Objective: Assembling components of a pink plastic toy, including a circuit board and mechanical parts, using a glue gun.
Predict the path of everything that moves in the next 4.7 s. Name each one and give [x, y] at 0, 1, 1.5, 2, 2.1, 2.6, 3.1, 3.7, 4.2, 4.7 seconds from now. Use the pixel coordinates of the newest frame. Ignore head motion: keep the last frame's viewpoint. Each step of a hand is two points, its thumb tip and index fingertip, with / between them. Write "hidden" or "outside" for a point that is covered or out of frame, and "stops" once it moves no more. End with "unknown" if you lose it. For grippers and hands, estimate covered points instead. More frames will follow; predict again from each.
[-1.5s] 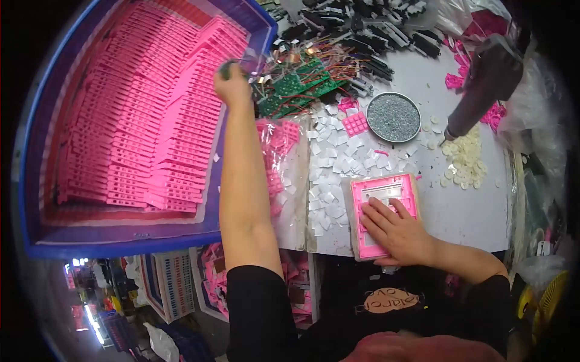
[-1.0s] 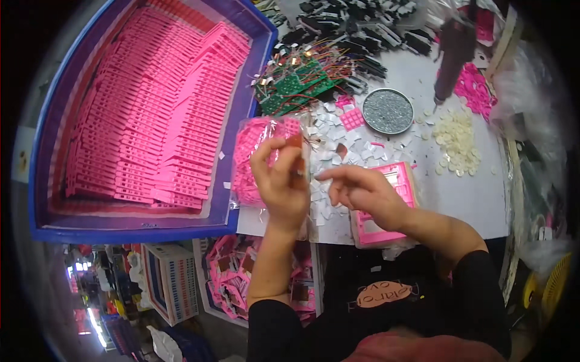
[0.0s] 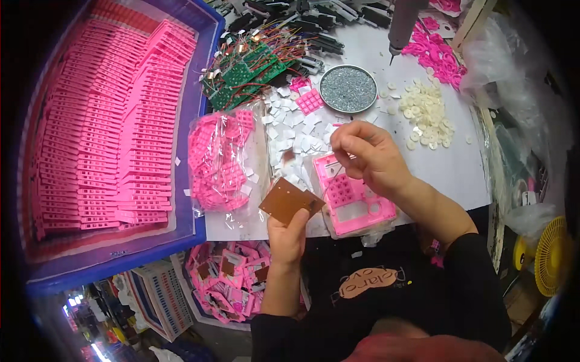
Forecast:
brown circuit board with wires: [289, 202] [333, 221] [367, 241] [336, 186] [335, 188] [334, 182] [335, 179] [341, 181] [338, 186] [341, 178]
dark electric screwdriver: [403, 23] [403, 23] [403, 23] [403, 23] [403, 23] [403, 23] [403, 23] [403, 23] [403, 23] [401, 63]
left hand: [304, 212]/[304, 195] [335, 229]/[338, 214] [363, 257]/[369, 245] [337, 257]/[334, 231] [331, 250]/[326, 230] [349, 226]/[345, 203] [345, 224]/[344, 204] [347, 90]/[343, 91] [324, 76]/[320, 79] [345, 209]/[344, 204]
right hand: [341, 140]/[337, 147] [453, 207]/[449, 190] [382, 252]/[355, 230] [349, 184]/[340, 175] [348, 185]/[341, 177] [353, 179]/[343, 154] [360, 214]/[346, 191] [358, 212]/[347, 189] [359, 212]/[344, 191] [373, 175]/[357, 163]

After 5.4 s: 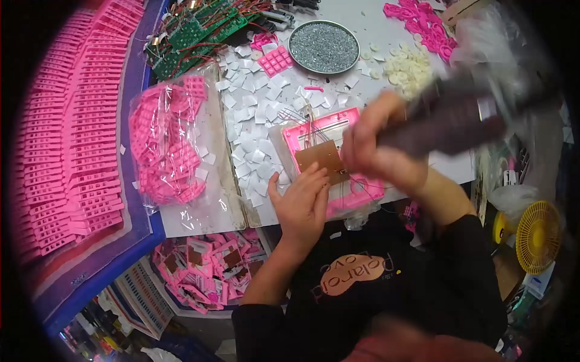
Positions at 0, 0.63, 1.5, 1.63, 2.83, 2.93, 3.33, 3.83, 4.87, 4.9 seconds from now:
dark electric screwdriver: [444, 122] [437, 145] [452, 144] [448, 152] [470, 123] [471, 125] [412, 165] [405, 168] [366, 131] [364, 127]
left hand: [324, 187]/[324, 181] [325, 188]/[323, 184] [327, 181]/[324, 175] [330, 181]/[328, 177] [313, 51]/[305, 51] [317, 47]/[308, 48] [305, 95]/[291, 111] [315, 194]/[313, 192] [321, 212]/[316, 206] [326, 215]/[322, 207]
right hand: [367, 147]/[354, 115] [342, 166]/[356, 143] [374, 190]/[370, 153] [377, 190]/[373, 155] [412, 138]/[409, 114] [412, 146]/[409, 122] [336, 205]/[342, 180] [331, 209]/[336, 189] [281, 179]/[295, 160] [279, 178]/[293, 159]

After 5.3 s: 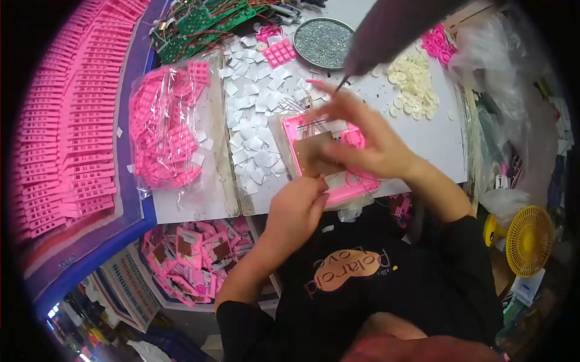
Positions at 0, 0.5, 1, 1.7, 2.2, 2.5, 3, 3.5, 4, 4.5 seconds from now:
left hand: [324, 195]/[324, 189] [326, 180]/[320, 172] [315, 183]/[311, 174] [323, 180]/[322, 174] [315, 178]/[316, 171] [315, 186]/[318, 180] [303, 207]/[297, 207] [301, 176]/[304, 174] [327, 199]/[325, 194] [353, 177]/[360, 172]
right hand: [331, 155]/[313, 97] [334, 173]/[320, 161] [333, 166]/[323, 151] [337, 178]/[335, 170] [336, 190]/[330, 181] [336, 196]/[330, 186] [340, 199]/[324, 184] [338, 210]/[321, 189] [351, 187]/[338, 168] [372, 197]/[375, 192]

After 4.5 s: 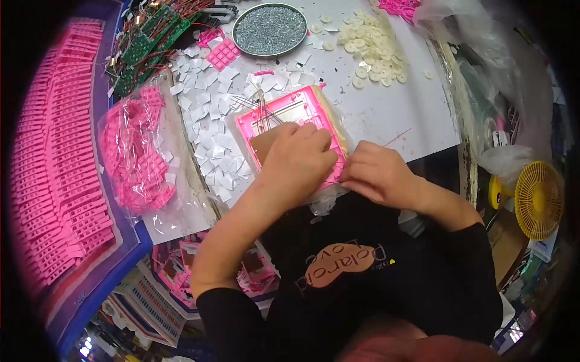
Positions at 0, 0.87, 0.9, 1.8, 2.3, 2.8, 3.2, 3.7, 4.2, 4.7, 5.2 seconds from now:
left hand: [324, 164]/[329, 157] [315, 191]/[317, 179] [316, 192]/[319, 180] [320, 195]/[330, 174] [261, 123]/[249, 114] [262, 115]/[257, 105] [269, 120]/[264, 114] [277, 124]/[279, 112] [266, 108]/[265, 99] [263, 122]/[270, 105] [248, 121]/[250, 112]
right hand: [348, 182]/[349, 175] [350, 184]/[346, 179] [349, 182]/[346, 177] [281, 120]/[289, 111] [275, 115]/[284, 110] [296, 167]/[281, 157] [303, 111]/[295, 105] [309, 122]/[297, 111] [309, 124]/[303, 115] [313, 150]/[315, 143] [310, 147]/[314, 141]

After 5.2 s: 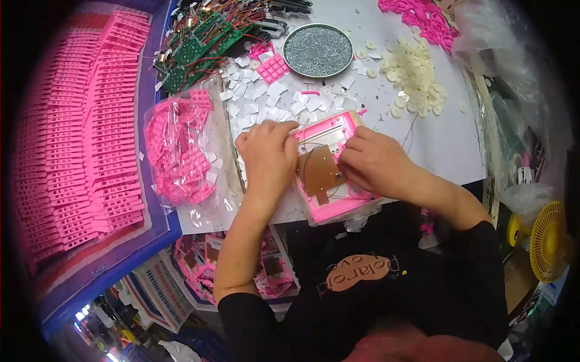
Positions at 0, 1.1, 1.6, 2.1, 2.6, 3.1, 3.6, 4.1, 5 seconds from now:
left hand: [292, 136]/[294, 128] [330, 147]/[326, 143] [330, 142]/[321, 139] [329, 143]/[325, 140] [326, 136]/[324, 133] [292, 129]/[287, 128] [307, 148]/[304, 140] [316, 160]/[317, 155] [305, 172]/[308, 166]
right hand: [346, 168]/[350, 164] [354, 167]/[351, 158] [345, 154]/[340, 142] [355, 160]/[348, 153] [346, 161]/[335, 148] [354, 162]/[348, 158] [312, 144]/[316, 137] [377, 107]/[367, 92] [525, 122]/[525, 122]

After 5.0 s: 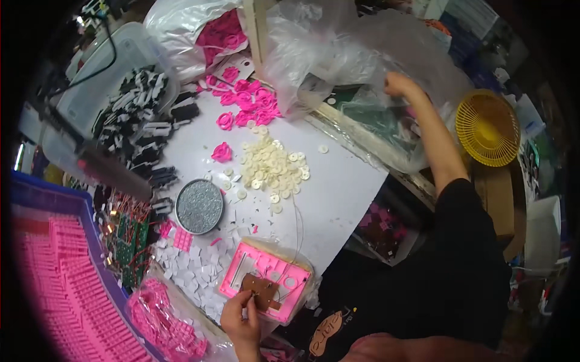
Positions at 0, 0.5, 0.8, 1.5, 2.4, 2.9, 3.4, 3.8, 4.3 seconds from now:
black and white plastic mechanism: hidden hidden hidden hidden [188, 225] [255, 281] [259, 289] stops
left hand: [250, 296]/[248, 291] [249, 289]/[244, 287] [247, 288]/[243, 287] [239, 285]/[236, 285] [232, 291]/[229, 290] [241, 290]/[237, 287] [250, 293]/[248, 286] [251, 285]/[246, 282] [196, 217]/[191, 220]
right hand: [384, 89]/[385, 89] [273, 275]/[245, 267] [273, 268]/[271, 265] [174, 157]/[174, 156] [202, 218]/[177, 211] [271, 279]/[247, 267] [273, 281]/[252, 282] [276, 283]/[255, 281] [282, 279]/[245, 280]

